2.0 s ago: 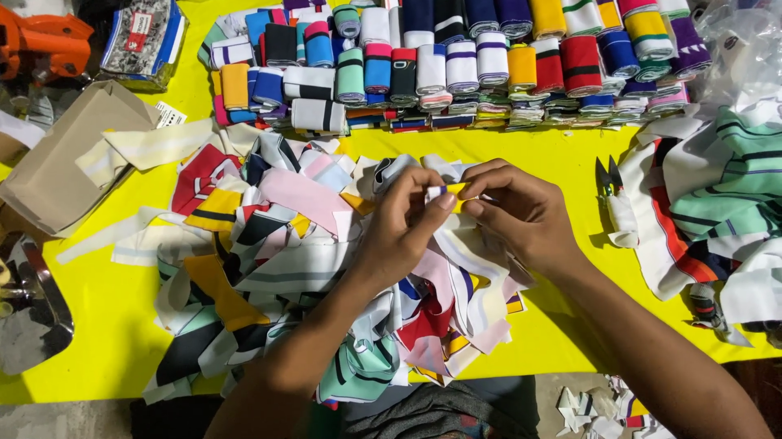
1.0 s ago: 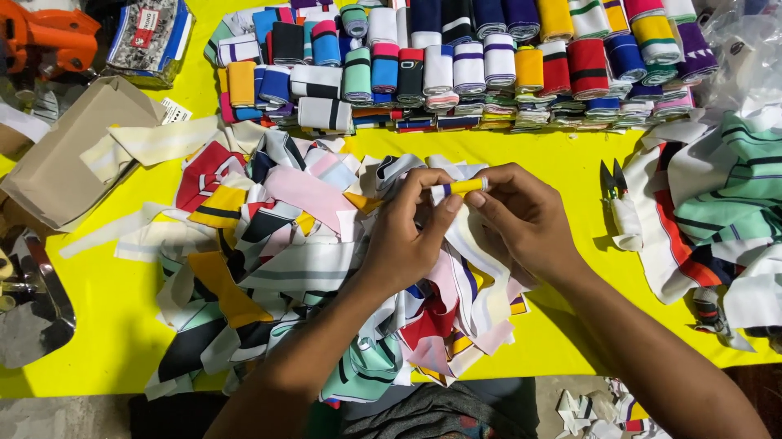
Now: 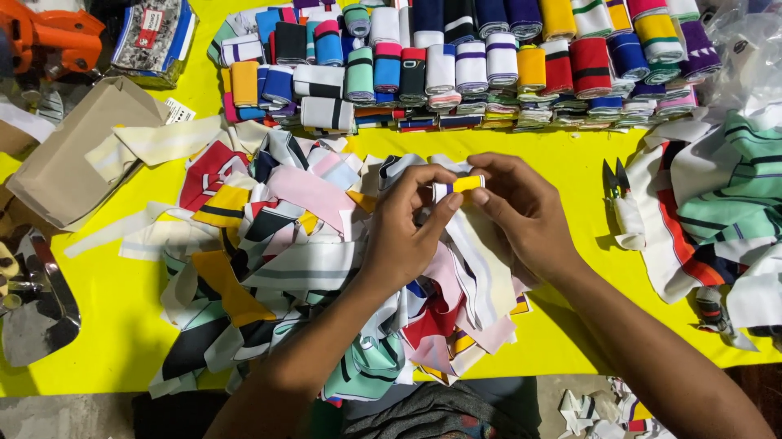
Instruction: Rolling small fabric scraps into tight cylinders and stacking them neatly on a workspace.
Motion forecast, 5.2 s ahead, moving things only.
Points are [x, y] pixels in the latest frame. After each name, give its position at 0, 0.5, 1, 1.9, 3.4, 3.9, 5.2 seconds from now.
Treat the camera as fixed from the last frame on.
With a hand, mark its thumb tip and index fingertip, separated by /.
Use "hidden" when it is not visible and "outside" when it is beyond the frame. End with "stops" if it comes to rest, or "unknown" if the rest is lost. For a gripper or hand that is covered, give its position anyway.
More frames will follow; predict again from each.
left hand: [456, 197]/[451, 180] [456, 193]/[453, 181] [456, 195]/[455, 180] [455, 197]/[453, 182] [451, 202]/[451, 180] [455, 200]/[453, 187] [436, 193]/[456, 180]
right hand: [475, 192]/[469, 163] [476, 192]/[474, 179] [475, 192]/[469, 183] [471, 199]/[460, 187] [475, 197]/[468, 184] [478, 199]/[472, 188] [493, 200]/[480, 184]

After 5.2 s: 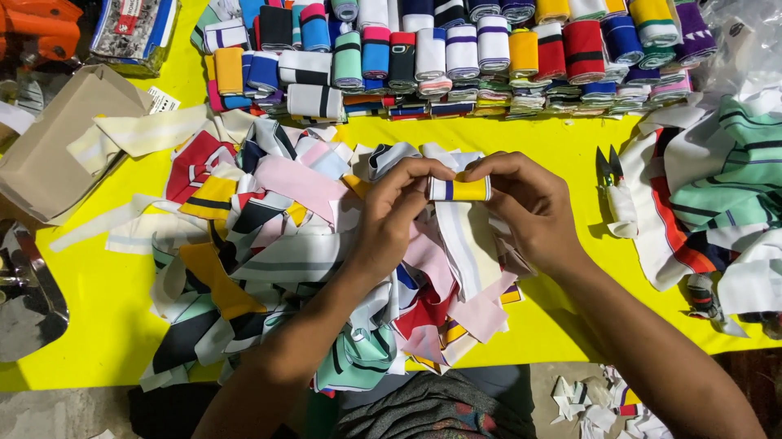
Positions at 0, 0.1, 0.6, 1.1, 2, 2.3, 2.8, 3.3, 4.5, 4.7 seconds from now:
yellow and white fabric roll with purple stripe: [459, 189] [457, 185] [453, 179] [449, 182] [457, 178] [457, 187] [459, 191] [457, 180] [486, 165] [523, 142]
left hand: [427, 183]/[447, 170] [418, 174]/[444, 162] [447, 190]/[440, 175] [446, 189]/[446, 176] [450, 192]/[447, 175] [446, 194]/[450, 177] [437, 192]/[452, 180] [447, 198]/[442, 176] [478, 227]/[455, 226] [475, 233]/[455, 242]
right hand: [485, 190]/[473, 173] [489, 194]/[471, 174] [470, 187]/[460, 169] [470, 190]/[461, 176] [472, 188]/[462, 172] [470, 193]/[461, 174] [480, 194]/[471, 177] [477, 189]/[471, 160] [510, 169]/[499, 151] [547, 150]/[538, 132]

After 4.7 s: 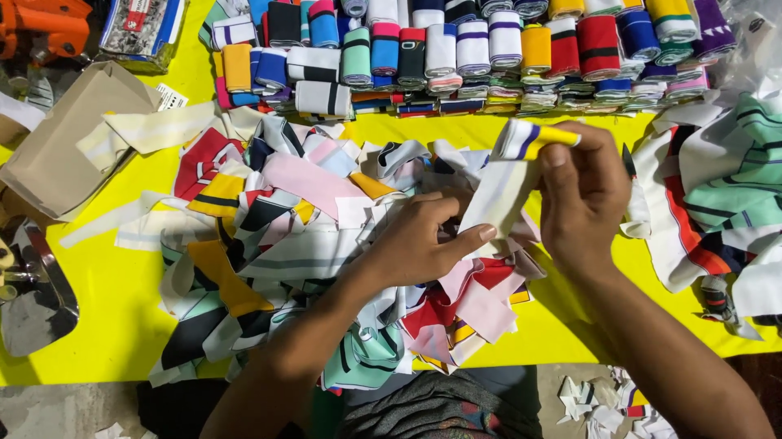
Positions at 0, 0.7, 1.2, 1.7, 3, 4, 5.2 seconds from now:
yellow and white fabric roll with purple stripe: [535, 139] [566, 108] [486, 168] [460, 181] [464, 186] [466, 186] [461, 182]
left hand: [486, 231]/[464, 241] [432, 317]/[390, 307] [445, 208]/[437, 147] [451, 194]/[451, 179] [448, 195]/[457, 181] [458, 193]/[462, 176] [452, 192]/[459, 174]
right hand: [560, 147]/[551, 129] [589, 117]/[589, 110] [510, 168]/[500, 152] [485, 193]/[470, 173] [483, 194]/[472, 173] [487, 191]/[481, 167] [482, 193]/[472, 174]

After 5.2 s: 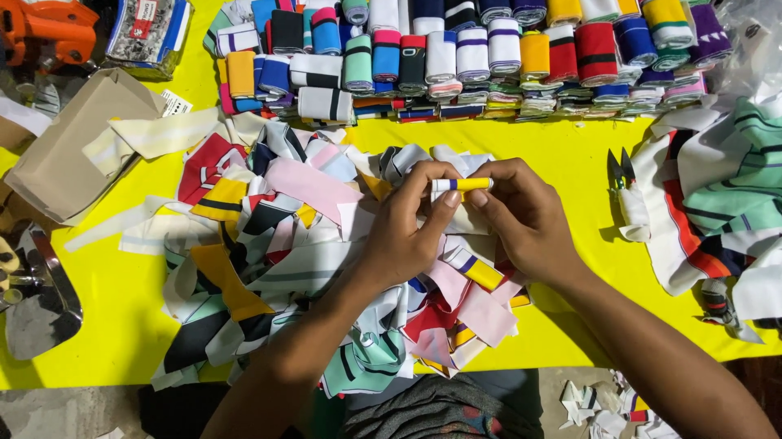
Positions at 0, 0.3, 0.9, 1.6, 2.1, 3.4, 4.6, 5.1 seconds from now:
left hand: [453, 195]/[460, 178] [452, 194]/[458, 176] [449, 200]/[459, 184] [457, 195]/[456, 175] [456, 196]/[453, 183] [454, 191]/[454, 175] [453, 196]/[452, 172] [464, 200]/[454, 162]
right hand: [482, 197]/[472, 178] [480, 195]/[469, 177] [489, 198]/[479, 178] [480, 199]/[471, 170] [481, 195]/[469, 174] [484, 197]/[474, 174] [491, 187]/[488, 149] [487, 187]/[474, 164]

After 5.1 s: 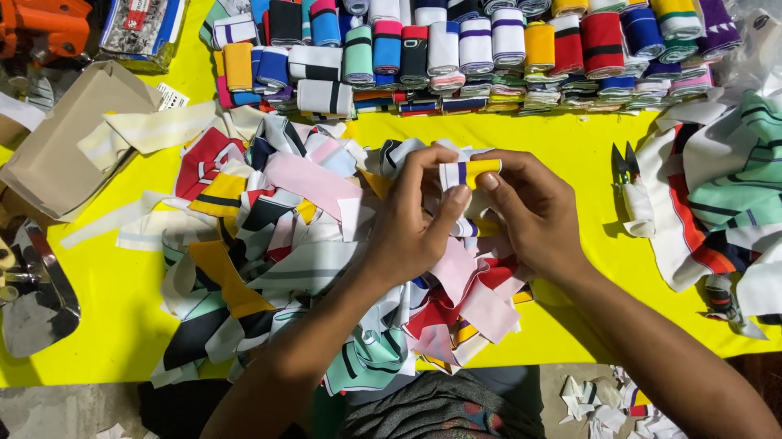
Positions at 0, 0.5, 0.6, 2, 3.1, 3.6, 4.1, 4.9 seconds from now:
yellow and white fabric roll with purple stripe: [469, 174] [472, 176] [473, 176] [461, 182] [461, 188] [467, 179] stops
left hand: [466, 194]/[455, 155] [464, 197]/[461, 168] [460, 195]/[462, 169] [461, 194]/[460, 172] [442, 190]/[455, 168] [463, 194]/[460, 168] [466, 195]/[464, 172] [458, 193]/[462, 170]

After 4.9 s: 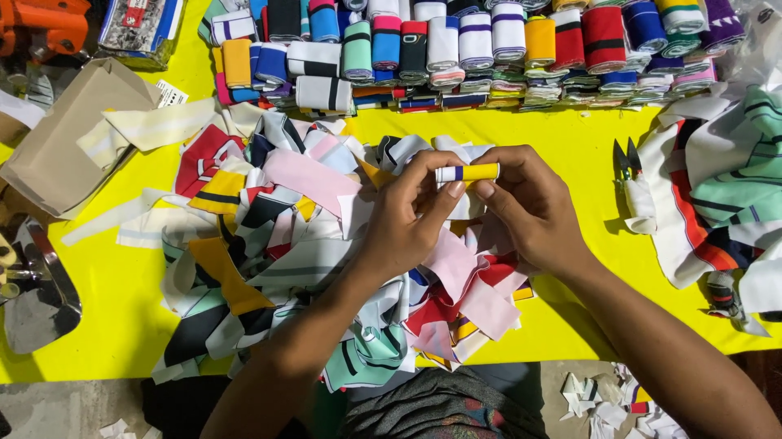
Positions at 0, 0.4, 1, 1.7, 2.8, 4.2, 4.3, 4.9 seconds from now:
yellow and white fabric roll with purple stripe: [467, 173] [465, 184] [467, 170] [466, 174] hidden [572, 32] stops
loose cream and yellow fabric strip: hidden hidden hidden hidden [461, 213] [455, 209] [462, 204] [515, 192]
left hand: [457, 190]/[462, 167] [456, 192]/[460, 161] [463, 190]/[459, 157] [468, 193]/[460, 167] [534, 70]/[545, 43] [441, 191]/[444, 191] [444, 199]/[442, 196] [454, 207]/[453, 192]
right hand: [490, 187]/[479, 162] [486, 195]/[476, 173] [485, 182]/[482, 143] [491, 177]/[489, 140] unknown

